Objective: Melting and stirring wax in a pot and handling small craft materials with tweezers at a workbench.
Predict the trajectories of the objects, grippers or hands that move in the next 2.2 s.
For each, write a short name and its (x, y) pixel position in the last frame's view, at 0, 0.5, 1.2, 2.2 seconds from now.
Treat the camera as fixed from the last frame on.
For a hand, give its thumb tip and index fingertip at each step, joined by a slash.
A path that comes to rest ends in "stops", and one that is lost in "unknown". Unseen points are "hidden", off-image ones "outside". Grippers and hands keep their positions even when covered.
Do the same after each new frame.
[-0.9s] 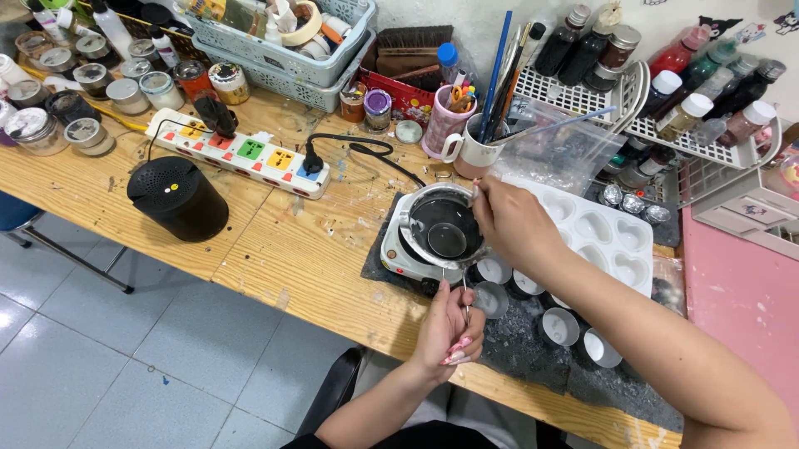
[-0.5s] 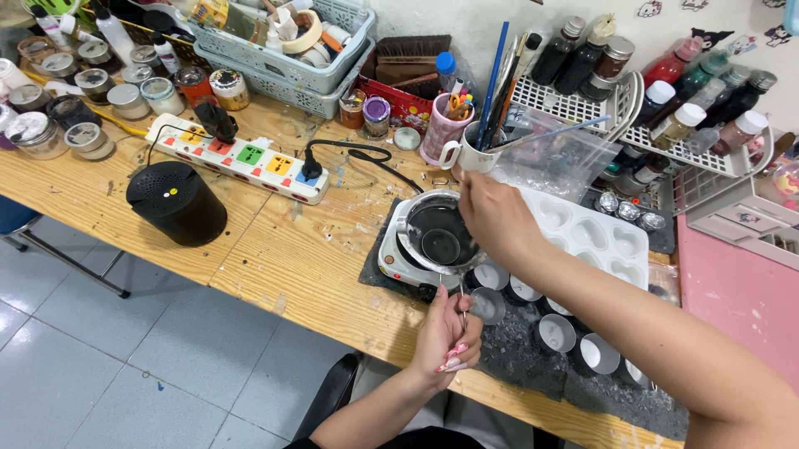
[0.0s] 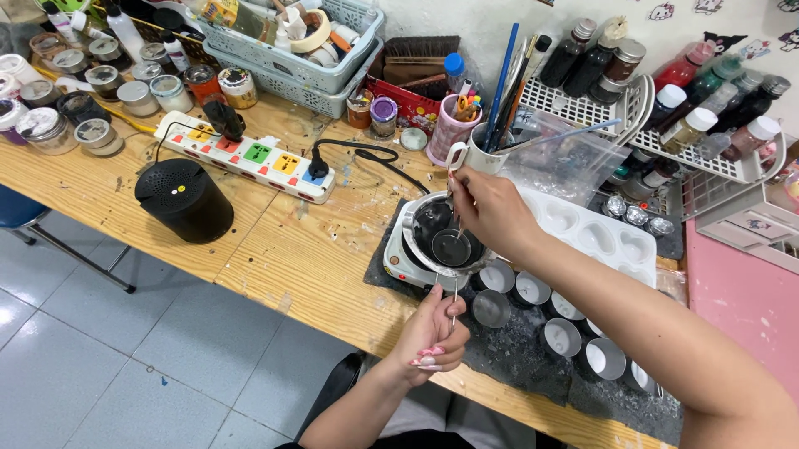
metal stirring spoon: (458, 234) (436, 229) (484, 207) (476, 247)
left hand: (435, 284)/(451, 314) (419, 275)/(424, 306) (413, 272)/(424, 300) (426, 275)/(442, 304)
right hand: (452, 184)/(456, 187) (454, 233)/(448, 224) (507, 200)/(511, 194) (506, 257)/(499, 245)

